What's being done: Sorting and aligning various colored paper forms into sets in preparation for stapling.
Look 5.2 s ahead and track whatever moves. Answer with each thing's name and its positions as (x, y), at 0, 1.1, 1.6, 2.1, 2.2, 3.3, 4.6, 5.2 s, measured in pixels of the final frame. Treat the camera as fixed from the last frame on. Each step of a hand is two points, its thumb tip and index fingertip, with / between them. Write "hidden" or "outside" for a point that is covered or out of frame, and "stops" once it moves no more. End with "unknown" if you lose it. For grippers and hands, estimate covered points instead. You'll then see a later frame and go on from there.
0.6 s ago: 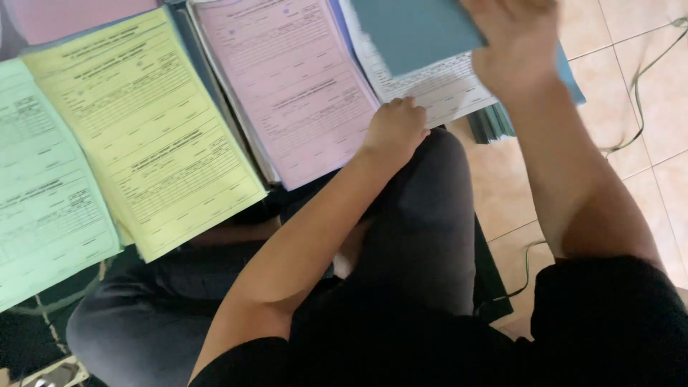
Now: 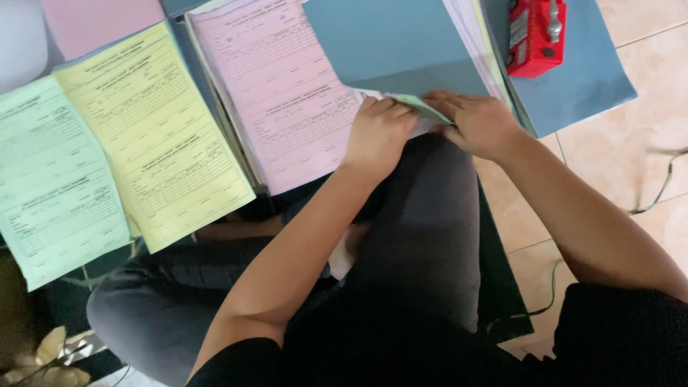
bundle of colored forms with blue cover: (403, 48) (263, 87) (261, 88) (263, 92) (263, 94) (89, 136) outside outside
left hand: (415, 116)/(410, 123) (308, 185)/(295, 174) (308, 172)/(297, 176) (312, 180)/(298, 179) (315, 186)/(298, 180) (176, 243)/(164, 235) (5, 296)/(2, 290) (314, 232)/(317, 220)
right hand: (444, 120)/(430, 100) (318, 149)/(303, 140) (318, 164)/(321, 159) (322, 174)/(317, 154) (321, 174)/(315, 153) (168, 161)/(138, 151) (71, 258)/(65, 240) (517, 24)/outside

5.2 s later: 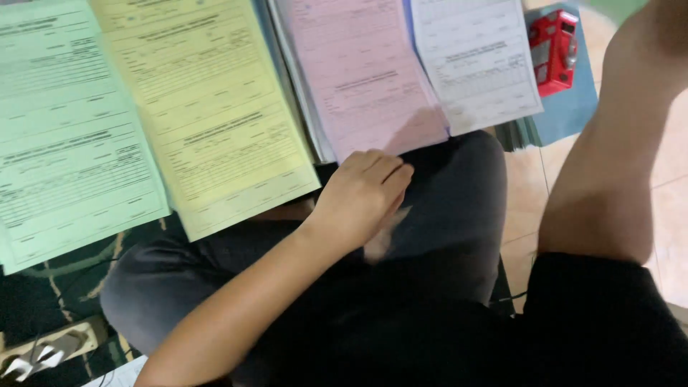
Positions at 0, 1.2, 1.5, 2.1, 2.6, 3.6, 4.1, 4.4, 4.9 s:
bundle of colored forms with blue cover: (618, 9) (480, 57) (490, 48) (346, 61) (358, 42) outside (59, 113) (358, 52) (478, 66)
left hand: (411, 179)/(410, 170) (458, 138)/(449, 136) (490, 108)/(485, 107) (353, 166)/(342, 165) (257, 190)/(236, 160) (80, 242)/(56, 224) (3, 220)/outside (408, 212)/(400, 211) (461, 146)/(457, 154)
right hand: (559, 38)/(579, 4) (493, 123)/(478, 107) (491, 128)/(488, 110) (395, 121)/(377, 115) (393, 71)/(398, 55) (32, 111)/outside (103, 156)/(121, 151) (475, 12)/outside (516, 114)/(496, 102)

